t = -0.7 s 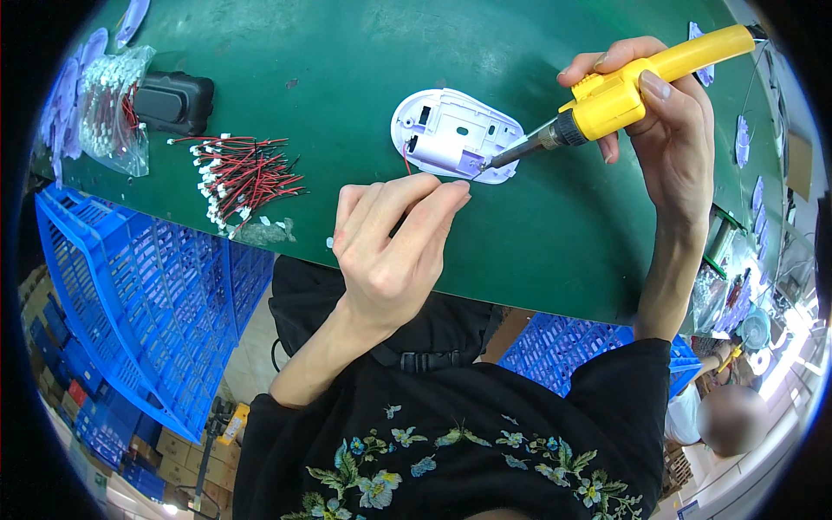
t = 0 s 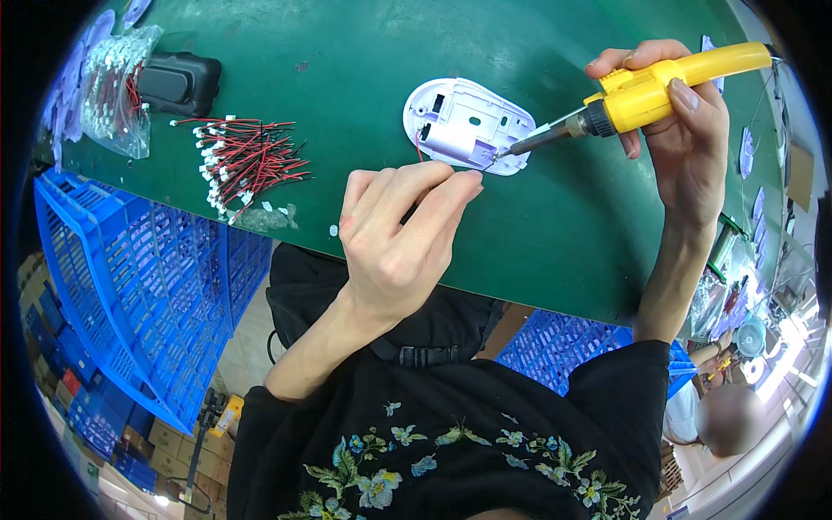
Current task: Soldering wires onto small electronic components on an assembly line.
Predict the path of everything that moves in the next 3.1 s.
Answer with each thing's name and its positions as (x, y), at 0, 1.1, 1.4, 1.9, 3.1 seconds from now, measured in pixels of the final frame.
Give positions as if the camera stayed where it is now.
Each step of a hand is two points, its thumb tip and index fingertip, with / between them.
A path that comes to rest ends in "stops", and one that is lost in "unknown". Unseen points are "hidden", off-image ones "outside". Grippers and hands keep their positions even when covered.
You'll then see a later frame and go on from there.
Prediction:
yellow soldering iron: (640, 99) hidden hidden hidden (711, 47)
white plastic mouse shell: (468, 126) (468, 126) outside outside hidden
red and black wire with white connector: (421, 157) outside hidden hidden hidden
left hand: (462, 193)/(467, 177) (118, 52)/(109, 38) outside outside (373, 150)/(369, 135)

